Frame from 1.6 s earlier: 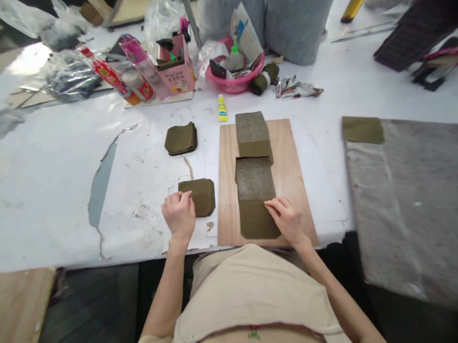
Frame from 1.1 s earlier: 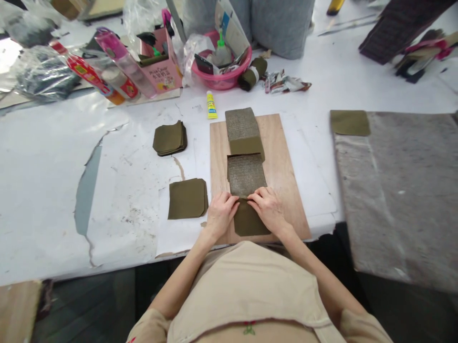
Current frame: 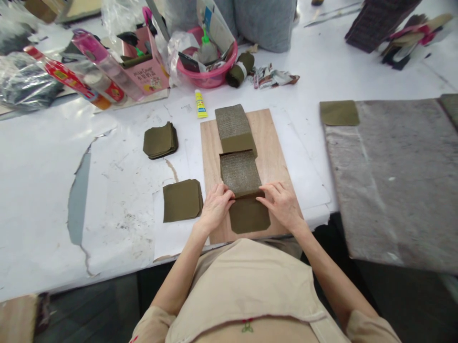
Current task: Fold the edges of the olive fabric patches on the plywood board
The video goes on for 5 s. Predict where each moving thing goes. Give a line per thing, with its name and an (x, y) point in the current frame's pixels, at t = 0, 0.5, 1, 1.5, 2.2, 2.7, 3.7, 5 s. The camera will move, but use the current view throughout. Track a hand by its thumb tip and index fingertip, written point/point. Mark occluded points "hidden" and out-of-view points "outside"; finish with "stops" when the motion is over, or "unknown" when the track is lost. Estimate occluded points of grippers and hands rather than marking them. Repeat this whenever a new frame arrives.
right hand: (258, 198)/(258, 191) (243, 198)/(240, 196) (245, 196)/(239, 195) (246, 195)/(238, 194) (246, 196)/(236, 196) (247, 196)/(235, 195) (245, 198)/(235, 196) (250, 195)/(244, 195)

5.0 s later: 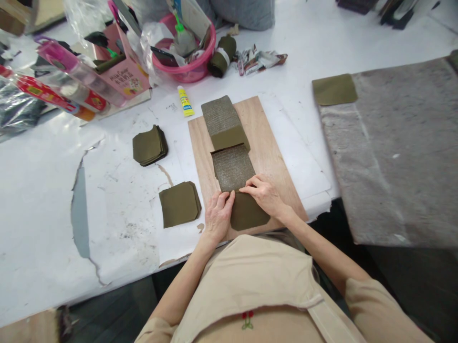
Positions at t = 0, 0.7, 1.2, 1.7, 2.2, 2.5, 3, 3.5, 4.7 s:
left hand: (230, 204)/(235, 192) (231, 205)/(238, 191) (232, 204)/(240, 191) (235, 202)/(244, 189) (238, 201)/(249, 187) (240, 200)/(252, 187) (242, 200)/(254, 187) (242, 199)/(254, 186) (226, 205)/(228, 195)
right hand: (246, 190)/(240, 192) (254, 188)/(247, 190) (253, 190)/(248, 190) (258, 188)/(253, 189) (261, 188)/(256, 187) (262, 188)/(256, 187) (268, 187)/(260, 185) (265, 188)/(258, 185) (262, 186)/(257, 185)

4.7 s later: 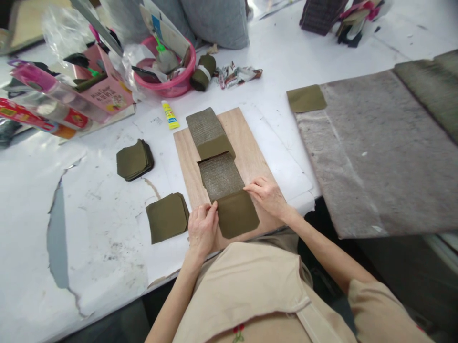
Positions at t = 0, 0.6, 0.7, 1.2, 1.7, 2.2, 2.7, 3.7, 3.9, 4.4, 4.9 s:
olive fabric patch: (237, 214) (236, 216) (237, 217) (238, 220) (169, 213) (170, 216) (167, 217) stops
left hand: (215, 213)/(216, 203) (212, 211)/(214, 207) (216, 210)/(218, 203) (230, 210)/(231, 210) (152, 220)/(152, 213) (152, 223)/(150, 214) (194, 209)/(198, 205) (216, 202)/(216, 203) (216, 202)/(216, 203) (214, 201)/(215, 200) (210, 203)/(215, 201)
right hand: (249, 192)/(244, 191) (242, 196)/(244, 197) (242, 198)/(243, 200) (245, 200)/(244, 201) (239, 200)/(238, 199) (240, 199)/(237, 200) (230, 199)/(226, 197) (239, 196)/(238, 192) (241, 194)/(241, 190) (225, 197)/(224, 197) (226, 196)/(221, 197)

